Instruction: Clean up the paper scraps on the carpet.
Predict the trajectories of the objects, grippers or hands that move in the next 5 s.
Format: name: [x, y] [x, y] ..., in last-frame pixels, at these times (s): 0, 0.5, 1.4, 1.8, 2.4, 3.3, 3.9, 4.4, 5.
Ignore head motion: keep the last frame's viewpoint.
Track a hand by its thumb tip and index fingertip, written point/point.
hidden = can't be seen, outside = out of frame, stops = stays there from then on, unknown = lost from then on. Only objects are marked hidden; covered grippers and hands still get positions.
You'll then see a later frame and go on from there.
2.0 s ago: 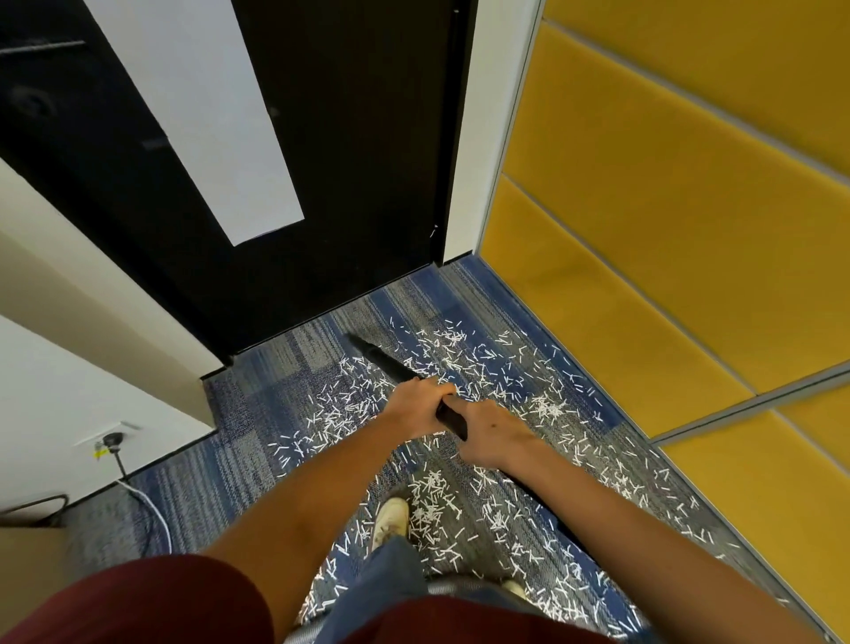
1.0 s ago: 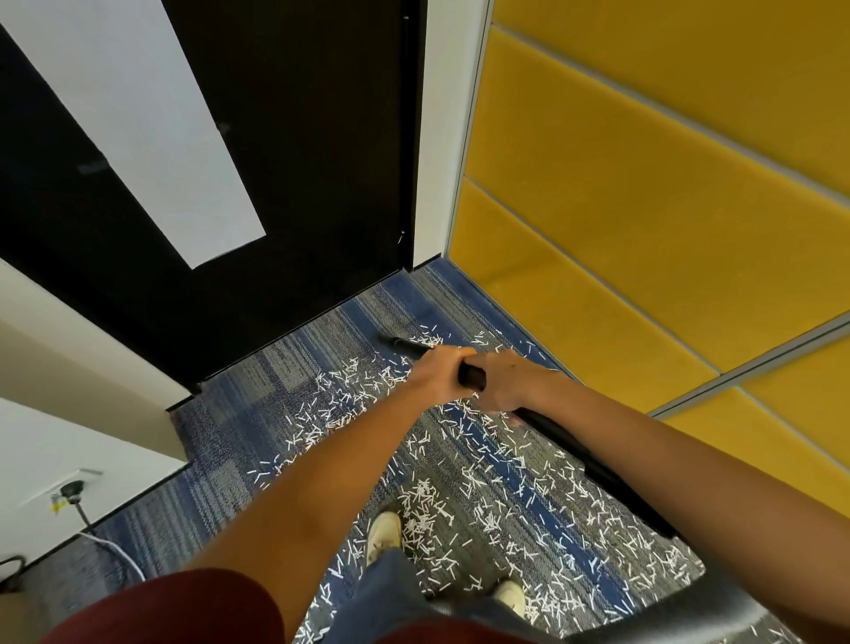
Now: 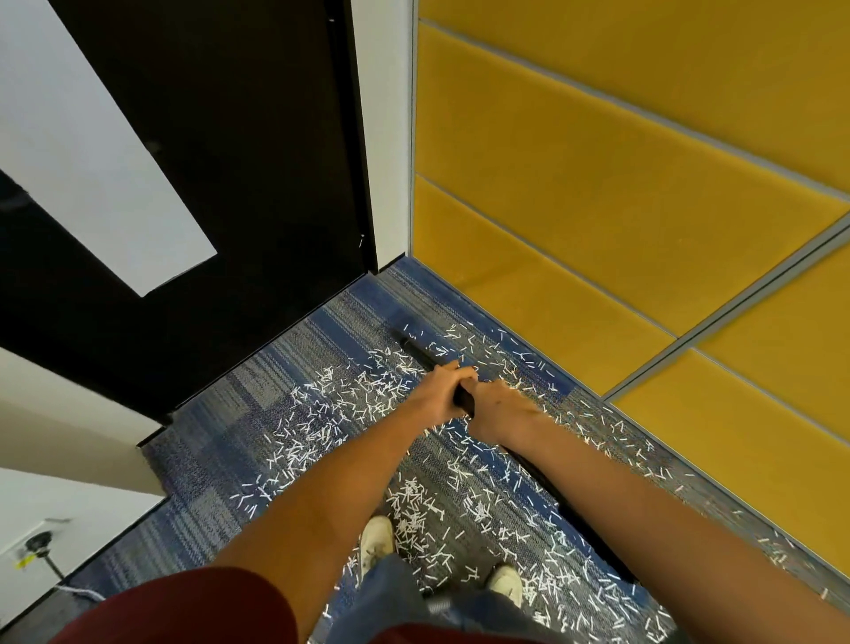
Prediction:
black vacuum wand with hose: [465, 400] [498, 406] [498, 441] [536, 453] [521, 454] [573, 448] [597, 437] [587, 409] [616, 421]
left hand: [464, 408]/[474, 377] [491, 410]/[503, 381] [492, 448]/[505, 421] [527, 456]/[535, 434] [512, 455]/[518, 431] [560, 445]/[570, 430] [574, 424]/[585, 409] [566, 400]/[583, 387] [594, 417]/[615, 403]
right hand: [479, 422]/[466, 390] [515, 431]/[499, 392] [521, 471]/[502, 430] [566, 487]/[540, 436] [551, 483]/[521, 425] [606, 484]/[576, 417] [616, 475]/[593, 404] [608, 443]/[590, 385] [633, 453]/[622, 395]

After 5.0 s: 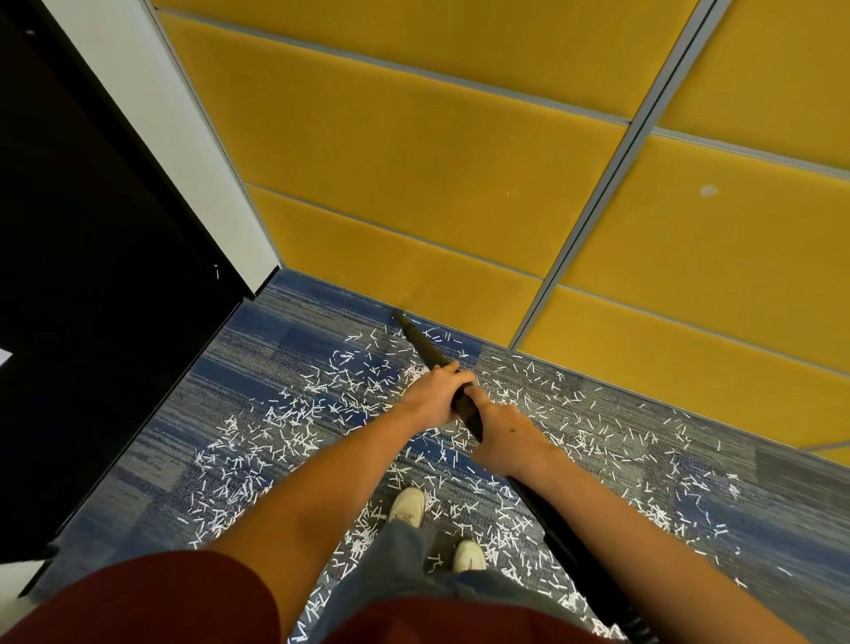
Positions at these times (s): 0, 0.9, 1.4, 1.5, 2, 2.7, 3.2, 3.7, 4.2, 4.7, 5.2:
black vacuum wand with hose: [469, 413] [530, 449] [487, 421] [483, 418] [462, 429] [462, 469] [493, 447] [464, 472] [476, 501] [425, 495] [423, 455]
left hand: [455, 411]/[471, 389] [510, 440]/[530, 418] [475, 414]/[488, 398] [470, 412]/[484, 397] [448, 418]/[463, 399] [450, 457]/[457, 437] [476, 436]/[490, 420] [455, 463]/[454, 440] [462, 489]/[469, 465] [416, 484]/[422, 457] [408, 442]/[424, 421]
right hand: [480, 450]/[462, 389] [548, 493]/[527, 424] [509, 459]/[483, 399] [502, 456]/[478, 398] [477, 468]/[452, 408] [484, 522]/[453, 451] [516, 486]/[483, 424] [489, 517]/[450, 459] [501, 559]/[464, 490] [455, 543]/[411, 480] [439, 500]/[408, 430]

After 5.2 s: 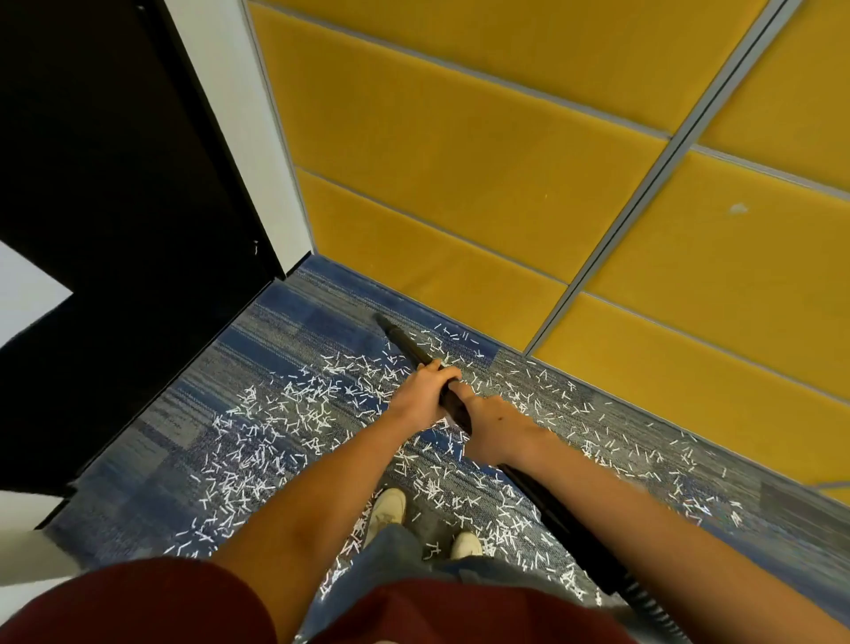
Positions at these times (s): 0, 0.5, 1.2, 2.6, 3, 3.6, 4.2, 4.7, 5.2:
black vacuum wand with hose: [457, 409] [449, 405] [499, 467] [556, 431] [563, 422] [593, 434] [602, 471] [597, 483] [624, 511]
left hand: [442, 400]/[458, 383] [440, 403]/[456, 382] [486, 462]/[500, 437] [541, 437]/[556, 412] [546, 427]/[563, 407] [572, 429]/[585, 405] [578, 471]/[602, 450] [574, 481]/[599, 463] [600, 507]/[624, 483]
right hand: [472, 443]/[447, 382] [458, 435]/[442, 381] [521, 508]/[493, 445] [584, 470]/[556, 409] [587, 459]/[564, 406] [617, 470]/[596, 412] [630, 515]/[607, 446] [621, 529]/[602, 461] [655, 564]/[630, 485]

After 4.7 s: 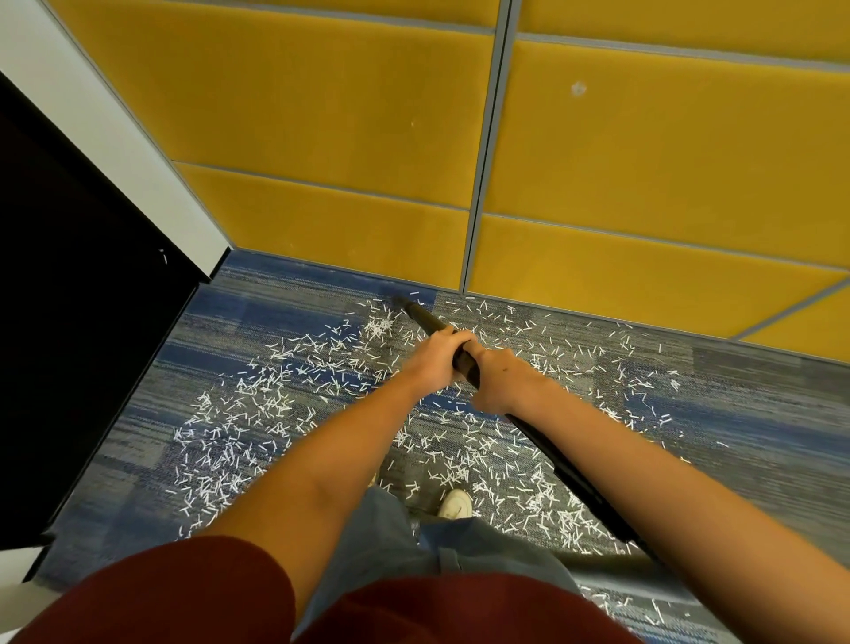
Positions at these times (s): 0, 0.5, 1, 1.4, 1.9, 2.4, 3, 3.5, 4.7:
black vacuum wand with hose: [467, 368] [492, 384] [501, 396] [496, 397] [462, 368] [436, 374] [444, 382] [407, 396] [352, 415]
left hand: [455, 374]/[475, 352] [479, 389]/[498, 363] [486, 400]/[508, 376] [485, 395]/[506, 372] [451, 374]/[467, 344] [429, 377]/[436, 341] [434, 385]/[446, 363] [404, 397]/[408, 375] [346, 418]/[357, 395]
right hand: [479, 397]/[463, 346] [508, 416]/[488, 359] [514, 432]/[498, 374] [508, 431]/[496, 377] [477, 394]/[452, 343] [446, 403]/[425, 353] [460, 412]/[430, 362] [425, 424]/[394, 377] [367, 451]/[334, 398]

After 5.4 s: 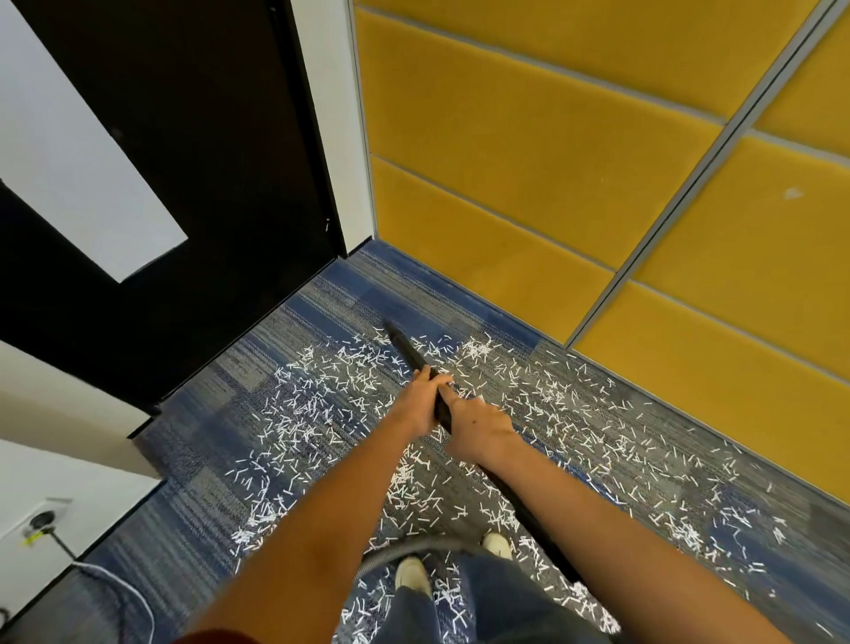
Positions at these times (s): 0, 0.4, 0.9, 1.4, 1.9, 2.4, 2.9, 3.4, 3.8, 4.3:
black vacuum wand with hose: [444, 414] [465, 427] [463, 436] [442, 441] [432, 425] [408, 440] [421, 446] [412, 437] [409, 435] [409, 428]
left hand: [436, 404]/[443, 367] [454, 435]/[469, 399] [453, 440]/[460, 406] [431, 444]/[438, 412] [419, 429]/[430, 399] [398, 448]/[402, 413] [409, 448]/[415, 437] [407, 437]/[407, 425] [390, 431]/[396, 415] [388, 423]/[402, 401]
right hand: [455, 438]/[442, 381] [469, 459]/[465, 397] [471, 459]/[457, 410] [452, 467]/[435, 423] [443, 446]/[425, 408] [419, 462]/[394, 425] [448, 482]/[441, 453] [438, 470]/[431, 445] [435, 469]/[426, 443] [425, 465]/[425, 435]

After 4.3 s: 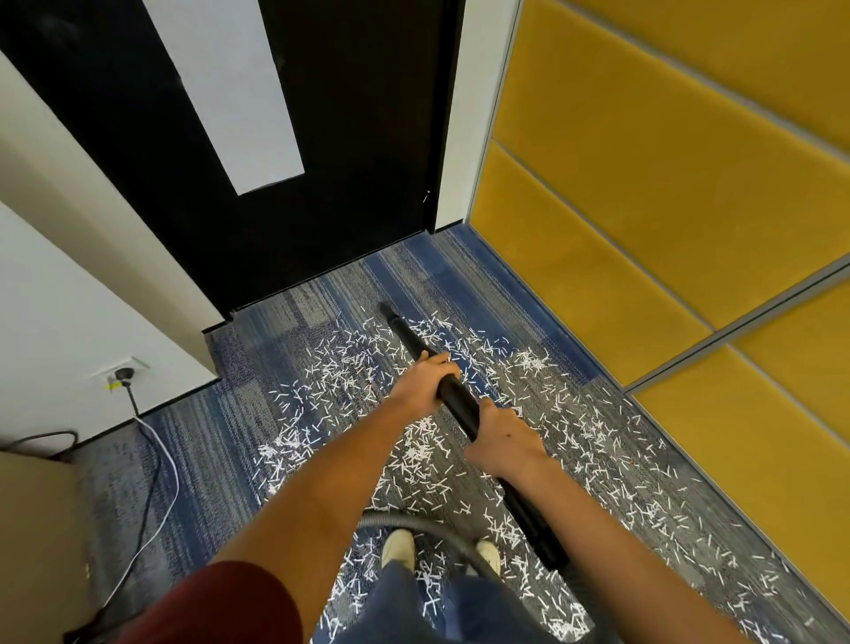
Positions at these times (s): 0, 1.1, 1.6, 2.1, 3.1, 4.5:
black vacuum wand with hose: [461, 406] [425, 439] [417, 446] [432, 477] [469, 492] [490, 451]
left hand: [440, 396]/[459, 379] [404, 426]/[419, 412] [398, 439]/[412, 420] [406, 466]/[419, 450] [437, 475]/[453, 459] [463, 432]/[481, 416]
right hand: [470, 445]/[476, 418] [439, 485]/[442, 452] [429, 493]/[432, 460] [450, 534]/[448, 494] [497, 551]/[490, 514] [503, 498]/[507, 465]

